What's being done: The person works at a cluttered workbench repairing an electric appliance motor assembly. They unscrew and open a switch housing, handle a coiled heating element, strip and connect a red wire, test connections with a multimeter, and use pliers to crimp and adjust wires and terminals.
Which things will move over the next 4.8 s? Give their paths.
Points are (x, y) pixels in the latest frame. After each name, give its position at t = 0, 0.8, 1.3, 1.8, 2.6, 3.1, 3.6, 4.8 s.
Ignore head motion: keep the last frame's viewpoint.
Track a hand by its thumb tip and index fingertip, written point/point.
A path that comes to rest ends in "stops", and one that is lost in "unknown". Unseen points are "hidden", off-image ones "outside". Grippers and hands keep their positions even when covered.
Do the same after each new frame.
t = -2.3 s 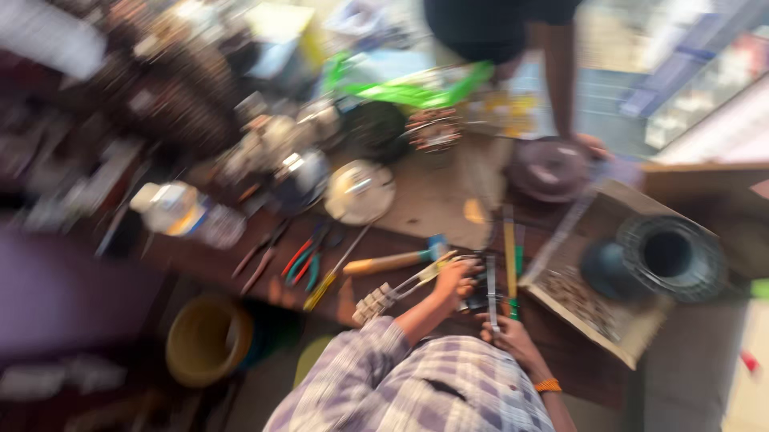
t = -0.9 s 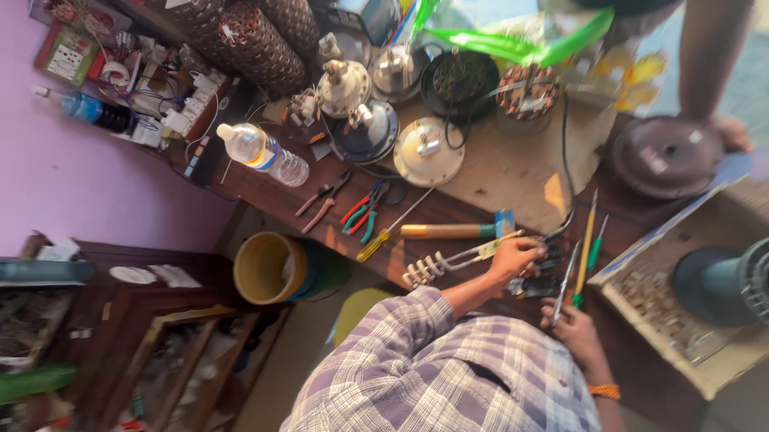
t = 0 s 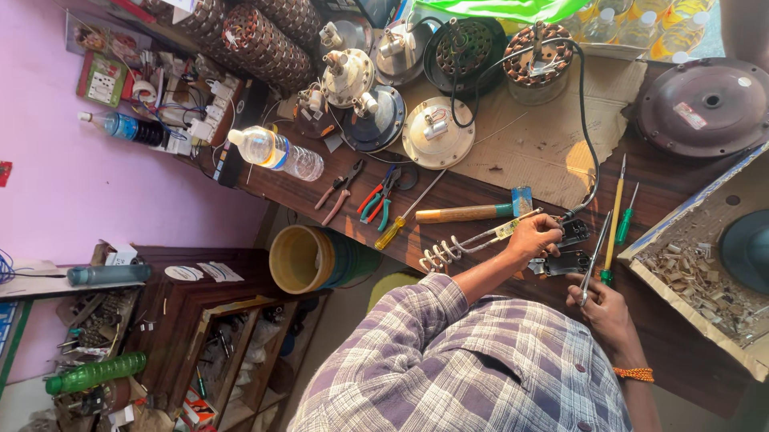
coiled immersion heating element: (471, 244) (473, 248) (475, 249) (477, 245) (469, 242) (479, 229) (473, 229) (469, 248)
steel scissors: (592, 264) (567, 280) (571, 285) (569, 272) (580, 280) (580, 284) (577, 271) (658, 322)
left hand: (569, 229)/(567, 227) (568, 235)/(565, 236) (569, 240)/(565, 242) (565, 230)/(558, 231) (560, 242)/(549, 242) (564, 246)/(555, 241) (559, 229)/(551, 228) (541, 236)/(539, 242)
right hand: (572, 291)/(569, 280) (555, 322)/(546, 310) (562, 326)/(551, 320) (562, 320)/(554, 299) (601, 329)/(578, 329) (593, 339)/(574, 331) (621, 317)/(555, 305) (647, 366)/(674, 365)

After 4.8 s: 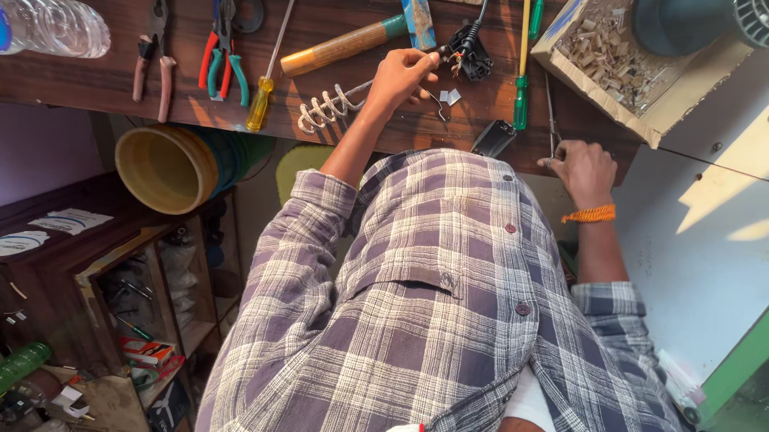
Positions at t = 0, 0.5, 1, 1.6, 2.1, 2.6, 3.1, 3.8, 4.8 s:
steel scissors: (553, 124) (534, 114) stops
left hand: (435, 55)/(435, 65) (460, 64)/(460, 71) (457, 70)/(459, 73) (453, 68)/(452, 75) (447, 69)/(451, 70) (450, 69)/(452, 71) (455, 67)/(458, 65) (444, 63)/(448, 53) (448, 65)/(457, 70)
right hand: (541, 165)/(562, 157) (546, 141)/(554, 130) (466, 74)/(463, 65) (460, 78)/(459, 80) (455, 76)/(455, 72) (452, 78)/(457, 71) (464, 69)/(461, 75) (463, 80)/(457, 86) (452, 61)/(444, 54)

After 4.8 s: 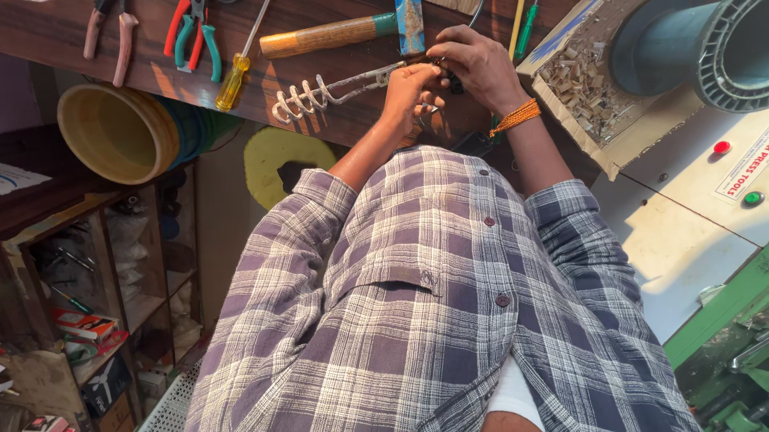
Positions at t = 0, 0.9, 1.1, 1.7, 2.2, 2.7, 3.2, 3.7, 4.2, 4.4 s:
coiled immersion heating element: (348, 86) (365, 88) (364, 84) (357, 77) (337, 71) (342, 57) (346, 51) (340, 37) stops
black plastic housing half: (454, 74) (456, 69) (456, 69) (456, 69) (456, 69) (449, 75) (454, 69) (461, 69) (469, 62) (469, 62)
left hand: (437, 64)/(445, 70) (400, 96)/(395, 99) (397, 82)/(386, 79) (382, 83)/(381, 58) (364, 80)/(366, 51) (367, 63)/(371, 31) (374, 60)/(380, 32) (367, 45)/(373, 14) (364, 45)/(360, 6) (365, 49)/(359, 8)
right hand: (441, 61)/(435, 53) (484, 60)/(471, 56) (488, 93)/(476, 89) (485, 91)/(475, 88) (481, 75)/(470, 76) (445, 56)/(441, 60) (459, 57)/(457, 64) (454, 41)/(456, 41) (451, 75)/(449, 80) (448, 99)/(443, 103)

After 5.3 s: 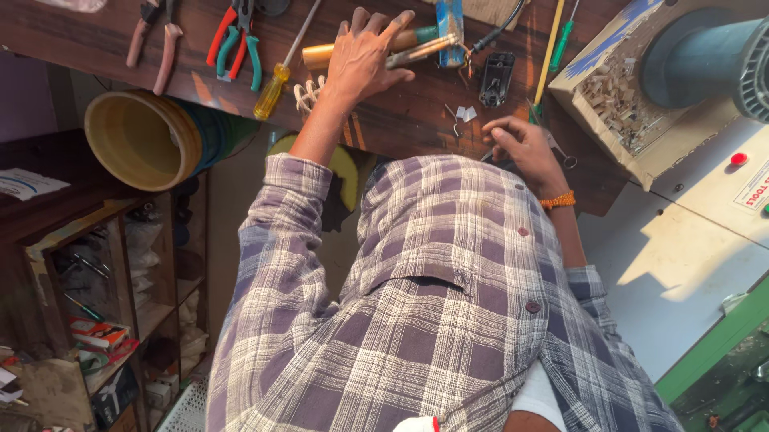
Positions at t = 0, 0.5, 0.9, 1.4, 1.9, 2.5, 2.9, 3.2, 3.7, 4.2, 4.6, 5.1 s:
black power cord with plug: (512, 17) (512, 17) (512, 17) outside outside (402, 106) (376, 110) (404, 146) (435, 98) (387, 132) (336, 99) (342, 93)
left hand: (407, 74)/(404, 12) outside outside outside (437, 84)/(443, 68) (441, 79)/(443, 72) (456, 68)/(472, 80) (466, 157)/(464, 146) (374, 128)/(373, 123) (373, 108)/(367, 118) (403, 99)/(396, 109) (449, 64)/(452, 57)
right hand: (496, 132)/(488, 132) (509, 128)/(500, 124) (506, 124)/(498, 119) (534, 72)/(521, 68) (424, 192)/(403, 166) (546, 210)/(539, 198) (577, 202)/(568, 196) (573, 205)/(564, 198) (561, 203)/(553, 197) (546, 189)/(539, 181) (549, 184)/(542, 176) (570, 185)/(562, 178)

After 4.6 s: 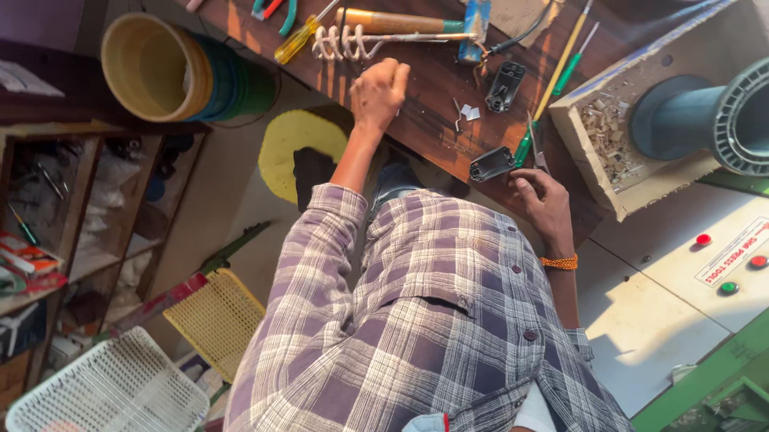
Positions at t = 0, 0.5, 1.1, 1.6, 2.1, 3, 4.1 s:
coiled immersion heating element: (394, 38) (386, 42) (381, 54) (413, 44) stops
black power cord with plug: (342, 30) (349, 13) (349, 13) (349, 13) (366, 100) (353, 93) (325, 85)
left hand: (404, 64)/(395, 73) (453, 43)/(456, 38) (447, 37)/(440, 33) (383, 222)/(381, 219) (335, 278)/(338, 276) (285, 270)/(292, 269) (128, 137)/(138, 144)
right hand: (518, 181)/(514, 175) (537, 187)/(531, 181) (544, 184)/(537, 177) (491, 199)/(483, 200) (382, 105)/(385, 89) (381, 88)/(386, 93) (288, 129)/(288, 132)

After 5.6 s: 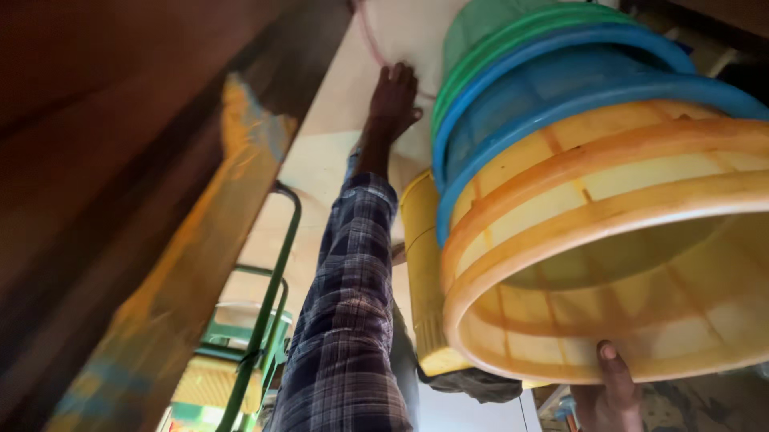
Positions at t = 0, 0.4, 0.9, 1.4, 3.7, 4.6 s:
stack of yellow, blue and green buckets: (607, 204) (596, 210) (611, 194) outside hidden hidden
long red wire: (377, 54) (372, 81) (363, 177) (353, 282) hidden outside
left hand: (424, 111)/(420, 71) (422, 117)/(417, 95) (420, 222)/(412, 225) (421, 392)/(429, 383) unknown
right hand: (608, 352)/(610, 311) (609, 358)/(611, 313) (584, 316)/(605, 269) (523, 129)/(527, 90) outside outside

